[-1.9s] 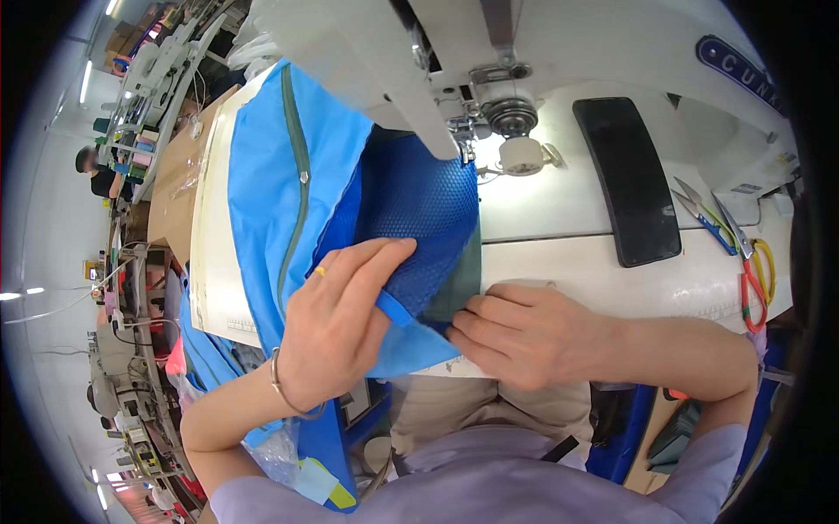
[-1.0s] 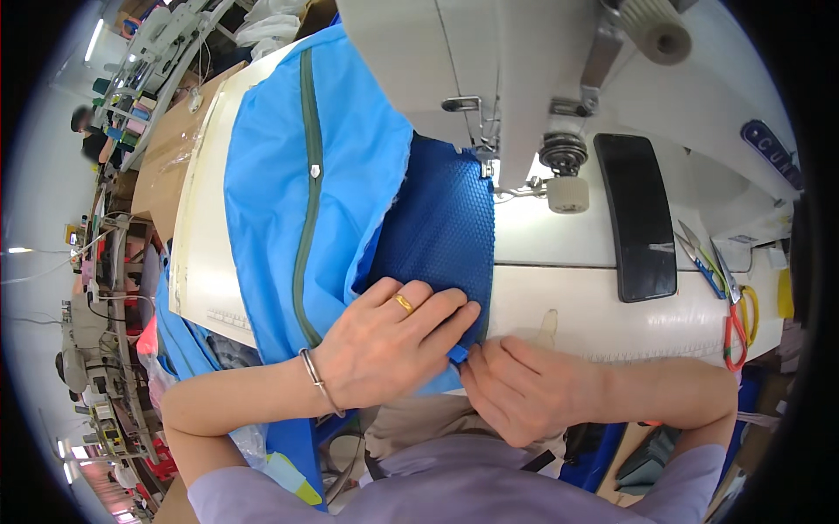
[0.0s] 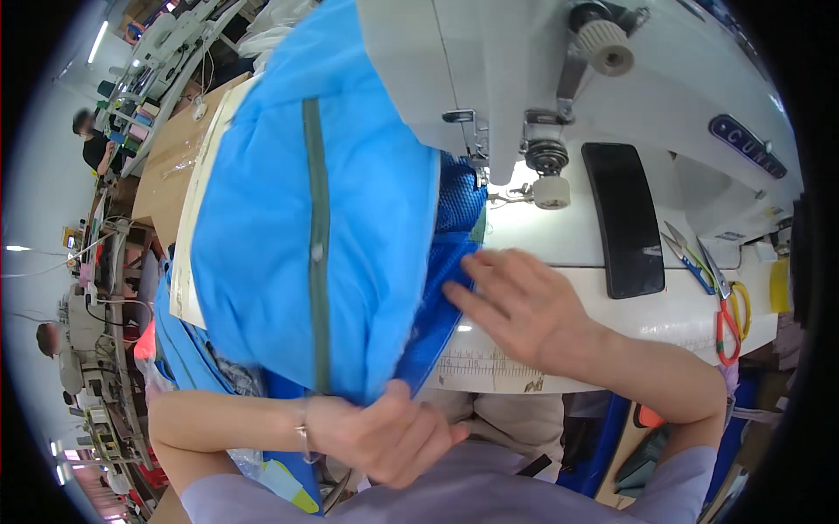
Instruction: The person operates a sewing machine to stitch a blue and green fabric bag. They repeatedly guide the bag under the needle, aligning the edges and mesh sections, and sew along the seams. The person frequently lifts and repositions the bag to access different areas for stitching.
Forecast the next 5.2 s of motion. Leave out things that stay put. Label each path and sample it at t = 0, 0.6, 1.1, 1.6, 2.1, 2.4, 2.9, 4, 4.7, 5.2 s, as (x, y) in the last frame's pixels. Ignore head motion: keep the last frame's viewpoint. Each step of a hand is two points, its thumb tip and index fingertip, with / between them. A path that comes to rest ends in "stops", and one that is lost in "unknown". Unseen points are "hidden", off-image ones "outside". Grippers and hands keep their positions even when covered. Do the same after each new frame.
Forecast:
light blue fabric bag with green zipper and mesh pocket: (338, 216) (363, 210) (371, 206) (371, 209) (375, 208) (375, 213) (373, 211) (384, 160) (381, 146) (387, 139)
left hand: (442, 411)/(428, 399) (421, 248)/(431, 223) (433, 248)/(462, 226) (436, 244)/(457, 227) (430, 252)/(460, 239) (434, 244)/(459, 230) (427, 251)/(462, 236) (457, 207)/(474, 194) (457, 189)/(470, 182) (457, 175)/(474, 173)
right hand: (485, 315)/(464, 283) (479, 342)/(465, 316) (475, 341)/(463, 315) (476, 340)/(465, 314) (477, 336)/(473, 317) (475, 339)/(473, 321) (474, 339)/(468, 318) (490, 309)/(486, 265) (538, 220)/(539, 190) (570, 151)/(578, 138)

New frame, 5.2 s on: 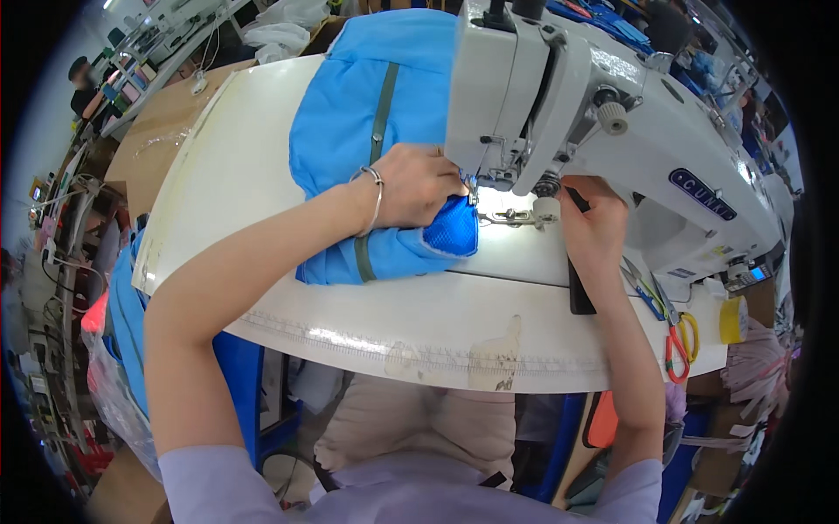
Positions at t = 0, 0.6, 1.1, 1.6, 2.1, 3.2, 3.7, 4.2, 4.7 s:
light blue fabric bag with green zipper and mesh pocket: (387, 151) (389, 148) (396, 140) (304, 152) (352, 121) hidden hidden hidden hidden
light blue fabric bag with green zipper and mesh pocket: (127, 314) (127, 314) (127, 314) (127, 314) (127, 314) (124, 338) hidden hidden hidden
left hand: (443, 194)/(459, 194) (449, 201)/(464, 200) (464, 201)/(473, 198) (364, 205)/(376, 197) (404, 239)/(414, 201) (81, 318)/(89, 322) unknown
right hand: (548, 187)/(555, 177) (546, 218)/(554, 219) (549, 242)/(548, 248) (550, 304)/(551, 313) (514, 363)/(523, 343) (534, 350)/(542, 327) (496, 360)/(502, 332) (245, 315)/(274, 246) (270, 344)/(272, 340)

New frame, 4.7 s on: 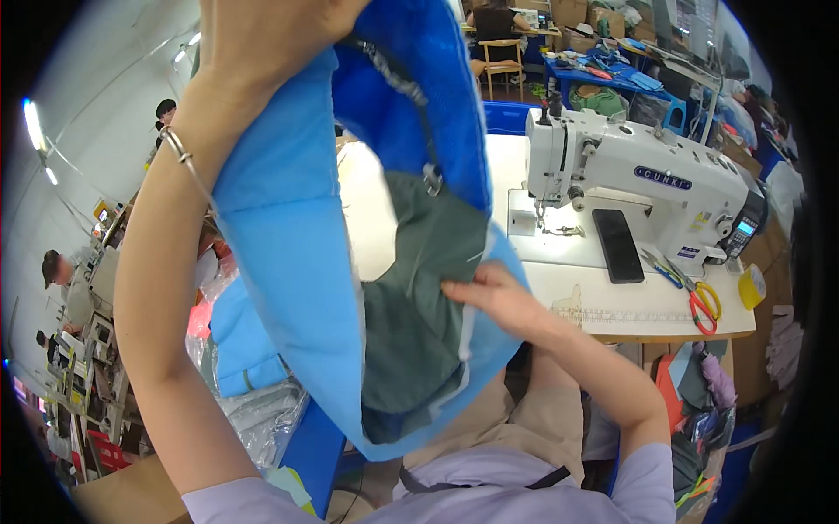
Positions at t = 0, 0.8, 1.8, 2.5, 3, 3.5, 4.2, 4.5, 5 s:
light blue fabric bag with green zipper and mesh pocket: (374, 229) (436, 268) (466, 262) (467, 266) (467, 277) (474, 278) (470, 292) (472, 293) (485, 277)
left hand: outside (486, 269)/(498, 235) (521, 241)/(517, 223) (434, 347)/(437, 330) (462, 396)/(450, 376) (509, 295)/(519, 289) (448, 357)/(452, 342) (430, 333)/(440, 327) (416, 288)/(427, 290)
right hand: (441, 279)/(431, 290) (493, 339)/(507, 331) (548, 316)/(545, 299) (525, 353)/(511, 330) (535, 321)/(527, 299) (530, 336)/(527, 321) (492, 399)/(488, 375) (478, 417)/(482, 407) (553, 281)/(548, 259)

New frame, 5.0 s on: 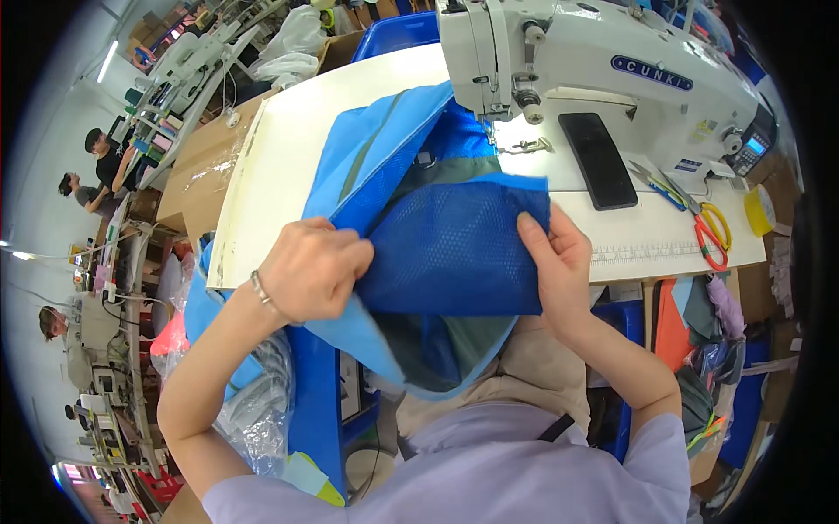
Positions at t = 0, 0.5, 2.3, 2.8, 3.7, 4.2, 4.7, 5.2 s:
light blue fabric bag with green zipper and mesh pocket: (413, 242) (419, 223) (403, 193) (401, 192) (404, 191) (406, 190) (407, 186) (414, 189)
left hand: (336, 267)/(349, 269) (455, 198)/(431, 214) (487, 177)/(488, 166) (497, 194)/(504, 167) (474, 190)/(484, 172) (483, 194)/(491, 182) (482, 187)/(491, 161) (458, 164)/(458, 160)
right hand: (514, 225)/(503, 193) (519, 236)/(507, 207) (508, 197)/(521, 184) (511, 200)/(514, 189) (515, 184)/(514, 173) (509, 195)/(499, 170) (510, 190)/(510, 175) (499, 222)/(494, 206)

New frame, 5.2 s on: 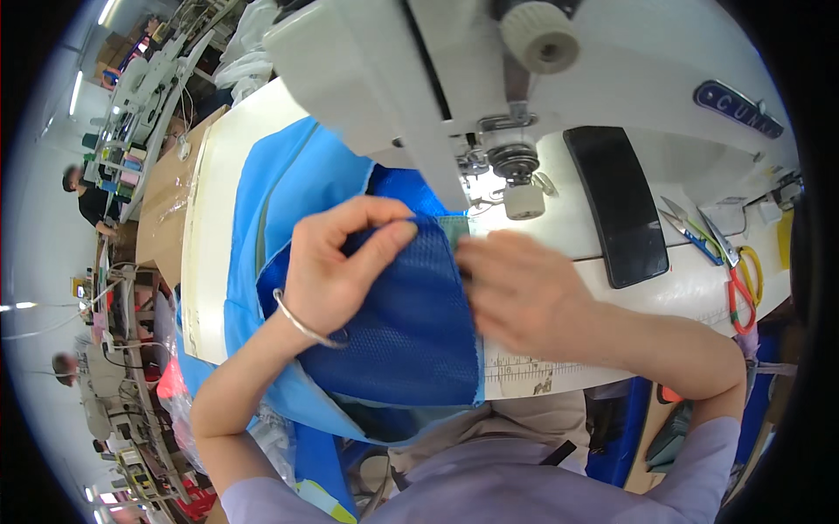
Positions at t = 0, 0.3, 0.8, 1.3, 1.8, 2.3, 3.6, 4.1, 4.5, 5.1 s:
light blue fabric bag with green zipper and mesh pocket: (351, 282) (354, 283) (355, 284) (350, 286) (341, 283) (338, 278) (354, 274) (355, 304) (366, 337) (349, 314)
left hand: (410, 236)/(412, 224) (435, 216)/(438, 205) (442, 216)/(438, 204) (416, 235)/(448, 206) (407, 248)/(440, 218) (420, 242)/(455, 213) (418, 228)/(447, 188) (406, 222)/(437, 183) (338, 387)/(365, 366) (380, 309)/(400, 263)
right hand: (474, 308)/(467, 288) (483, 333)/(478, 314) (481, 331)/(476, 312) (476, 343)/(475, 311) (480, 319)/(478, 302) (493, 314)/(489, 301) (497, 290)/(489, 273) (496, 272)/(477, 252) (487, 433)/(491, 398) (403, 445)/(387, 426)

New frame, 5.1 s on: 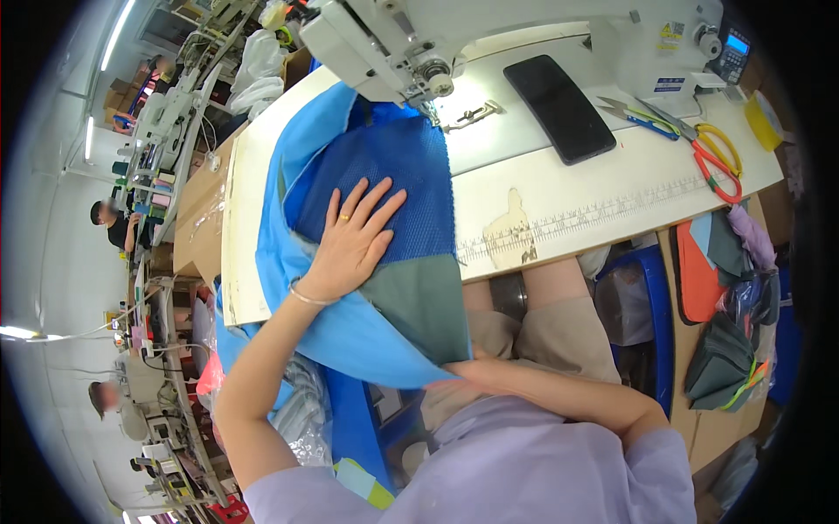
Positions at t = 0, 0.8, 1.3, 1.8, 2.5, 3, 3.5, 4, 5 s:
light blue fabric bag with green zipper and mesh pocket: (367, 236) (381, 226) (382, 225) (373, 213) (365, 219) (363, 215) (367, 219) (363, 214) (359, 208)
left hand: (393, 234)/(405, 195) (413, 186)/(440, 175) (412, 189)/(425, 178) (424, 195)/(426, 180) (404, 183)/(406, 170) (423, 160)/(422, 148) (427, 161)/(421, 160) (431, 171)/(438, 166) (420, 184)/(436, 160)
right hand: (429, 373)/(413, 360) (415, 394)/(437, 389) (445, 400)/(465, 381) (483, 235)/(462, 216) (475, 250)/(472, 231) (458, 248)/(445, 220) (475, 200)/(460, 178) (481, 236)/(472, 220) (478, 211)/(463, 194)

